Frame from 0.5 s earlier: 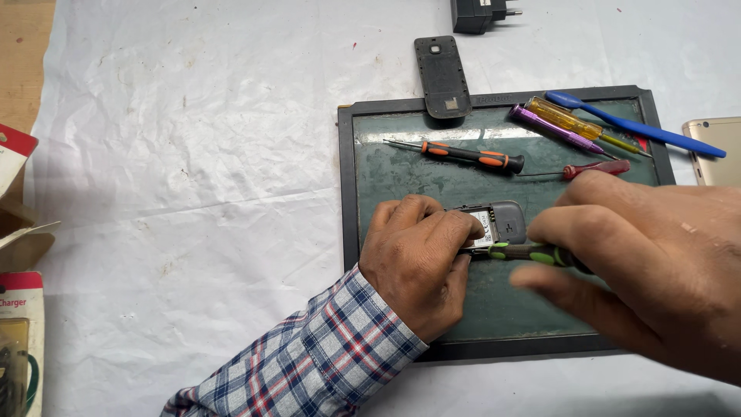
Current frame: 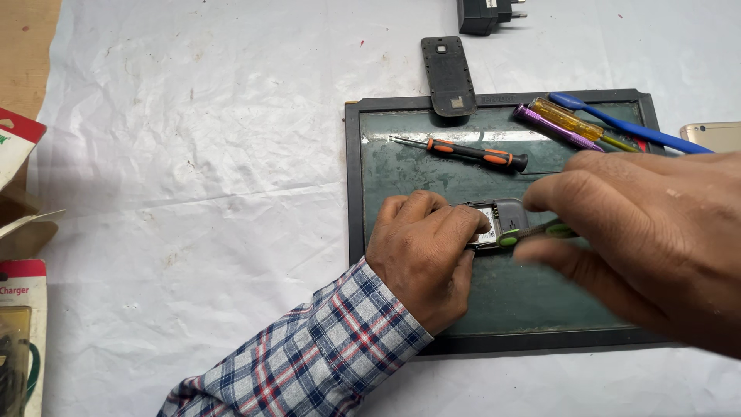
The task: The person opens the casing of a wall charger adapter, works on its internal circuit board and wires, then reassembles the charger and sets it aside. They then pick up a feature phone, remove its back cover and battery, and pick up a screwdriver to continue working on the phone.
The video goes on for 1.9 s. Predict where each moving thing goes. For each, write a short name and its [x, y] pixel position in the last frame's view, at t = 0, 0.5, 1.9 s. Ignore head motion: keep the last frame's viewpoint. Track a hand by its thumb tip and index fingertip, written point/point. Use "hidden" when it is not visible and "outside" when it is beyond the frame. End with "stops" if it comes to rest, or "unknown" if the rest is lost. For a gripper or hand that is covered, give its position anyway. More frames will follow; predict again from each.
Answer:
green and black screwdriver: [536, 233] [538, 230] [644, 182]
dark gray feature phone: [487, 225] [484, 224] [473, 218]
left hand: [465, 253]/[481, 227] [465, 252]/[476, 237] [465, 247]/[458, 248]
right hand: [546, 261]/[535, 205] [557, 266]/[538, 201] [711, 107]/[700, 137]

